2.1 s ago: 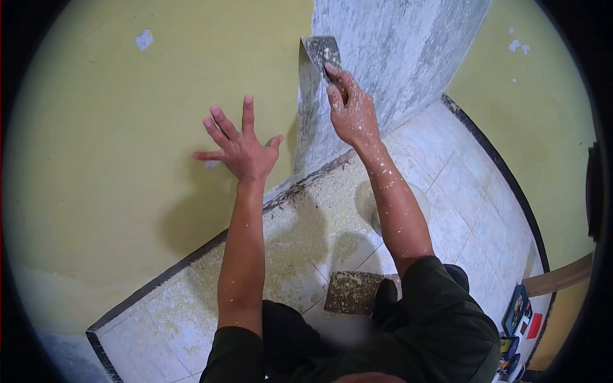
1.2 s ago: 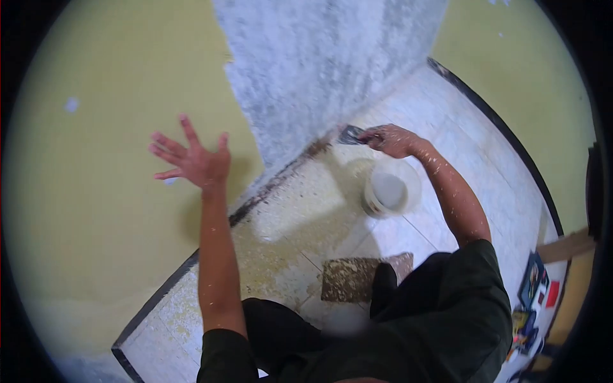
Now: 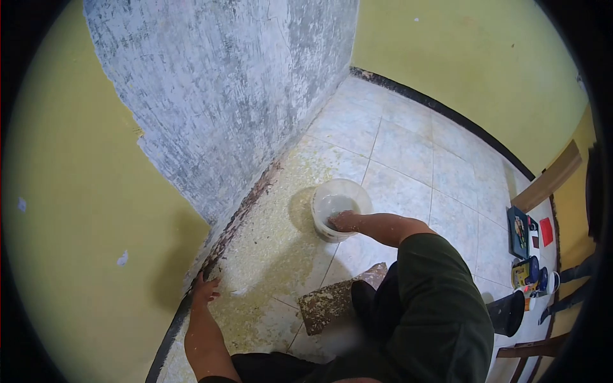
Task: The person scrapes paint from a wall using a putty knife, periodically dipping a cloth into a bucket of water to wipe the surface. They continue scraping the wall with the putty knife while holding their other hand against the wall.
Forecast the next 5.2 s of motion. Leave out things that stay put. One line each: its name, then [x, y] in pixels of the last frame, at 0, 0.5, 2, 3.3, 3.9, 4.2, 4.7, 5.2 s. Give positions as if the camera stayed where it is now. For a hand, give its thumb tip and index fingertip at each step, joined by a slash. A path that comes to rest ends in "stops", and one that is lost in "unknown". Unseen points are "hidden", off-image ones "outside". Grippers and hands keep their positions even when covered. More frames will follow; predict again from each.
metal putty knife with wooden handle: hidden hidden [343, 205] [345, 203] [345, 206] [344, 204] [280, 144] [178, 141]
left hand: [219, 280]/[200, 272] [211, 288]/[193, 282] [216, 289]/[200, 281] [218, 287]/[201, 280] [219, 287]/[202, 279] [219, 287]/[202, 279] [195, 210]/[180, 193] [146, 198]/[97, 178]
right hand: [334, 226]/[330, 221] [332, 226]/[332, 224] [355, 209]/[356, 206] [354, 211]/[358, 203] [353, 214]/[355, 206] [353, 212]/[358, 205] [306, 158]/[290, 136] [203, 166]/[192, 147]

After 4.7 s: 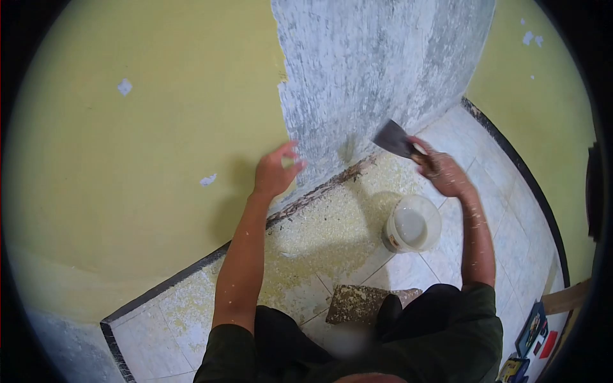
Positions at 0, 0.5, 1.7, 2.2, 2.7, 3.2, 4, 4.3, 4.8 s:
metal putty knife with wooden handle: [402, 146] [318, 102] [307, 100] [306, 85] [307, 73] [307, 79] [310, 69] [297, 37] [305, 81]
left hand: [301, 168]/[292, 146] [264, 137]/[224, 99] [267, 151]/[224, 101] [269, 150]/[223, 98] unknown
right hand: [418, 168]/[413, 143] [333, 134]/[329, 113] [314, 123]/[315, 97] [315, 115]/[314, 92] [314, 111]/[315, 88] [314, 106]/[314, 82] [320, 109]/[320, 86] [309, 84]/[311, 61] [314, 112]/[313, 90]

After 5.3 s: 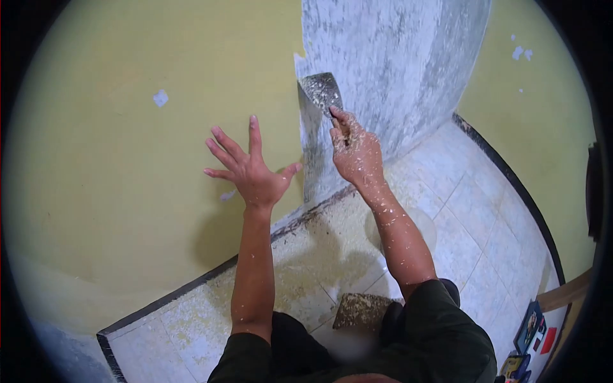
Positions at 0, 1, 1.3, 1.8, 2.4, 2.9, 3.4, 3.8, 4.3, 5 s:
metal putty knife with wooden handle: [327, 100] [327, 48] [318, 20] [325, 75] [324, 2] [327, 18] [331, 29] [329, 39] outside outside
right hand: [334, 124]/[334, 103] [339, 88]/[337, 71] [330, 62]/[332, 44] [337, 96]/[338, 79] [337, 43]/[335, 27] [337, 47]/[337, 30] [343, 60]/[342, 45] [338, 53]/[338, 38] [344, 29]/[345, 15] [329, 19]/[330, 2]

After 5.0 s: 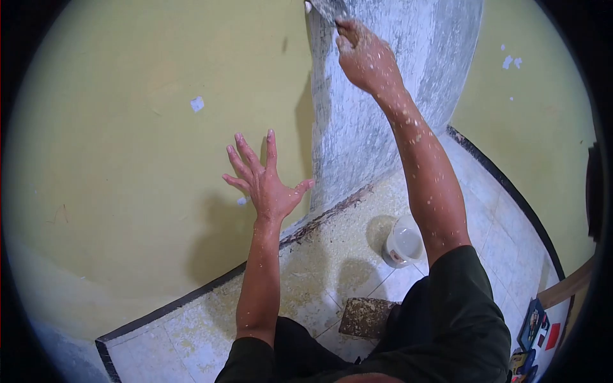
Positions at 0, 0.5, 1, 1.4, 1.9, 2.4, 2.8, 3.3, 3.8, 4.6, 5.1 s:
metal putty knife with wooden handle: [334, 14] [338, 44] [342, 43] [349, 50] [342, 30] [342, 91] [345, 113] [382, 158] [403, 243] hidden hidden
right hand: [341, 47]/[341, 32] [346, 61]/[347, 48] [355, 67]/[351, 53] [358, 65]/[357, 51] [349, 62]/[350, 47] [353, 109]/[353, 95] [348, 132]/[349, 114] [394, 171]/[390, 163] [405, 249]/[403, 245] [398, 262]/[396, 255] [396, 258]/[394, 249]

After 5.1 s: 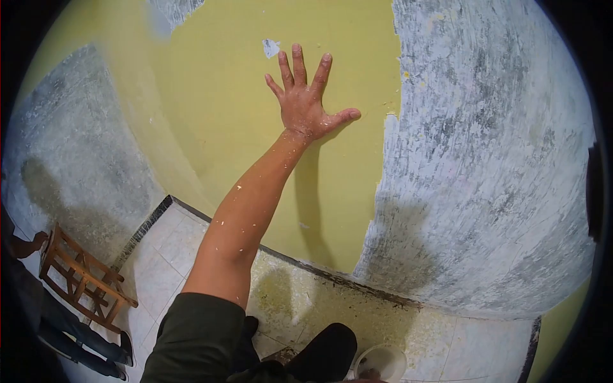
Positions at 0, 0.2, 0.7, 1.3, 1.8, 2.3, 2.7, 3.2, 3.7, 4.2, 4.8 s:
metal putty knife with wooden handle: hidden hidden hidden [380, 379] [403, 360] [410, 154] [402, 146] [403, 115] [404, 123] [408, 130] [401, 121]
right hand: [364, 368]/[373, 362] [364, 369]/[373, 363] [367, 376]/[377, 369] outside/[381, 382] [390, 366]/[402, 360] [404, 187]/[413, 168] [399, 171]/[410, 153] [397, 155]/[410, 136] [399, 150]/[411, 134] [401, 162]/[415, 146] [395, 153]/[409, 135]

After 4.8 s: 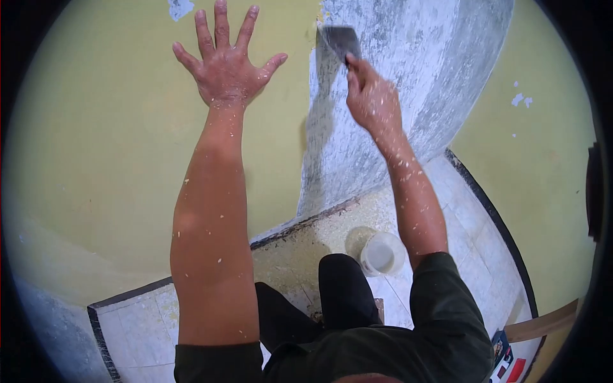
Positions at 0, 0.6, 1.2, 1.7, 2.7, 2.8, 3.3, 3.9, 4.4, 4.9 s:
metal putty knife with wooden handle: [346, 51] [340, 47] [341, 55] [345, 66] [341, 62] [341, 27] [340, 57] [349, 52] [352, 17] [352, 34]
right hand: [353, 75]/[352, 60] [345, 81]/[345, 66] [347, 81]/[347, 67] [351, 82]/[350, 66] [347, 80]/[347, 65] [346, 59]/[346, 44] [346, 68]/[347, 57] [356, 70]/[356, 56] [357, 43]/[359, 32] [359, 55]/[360, 44]

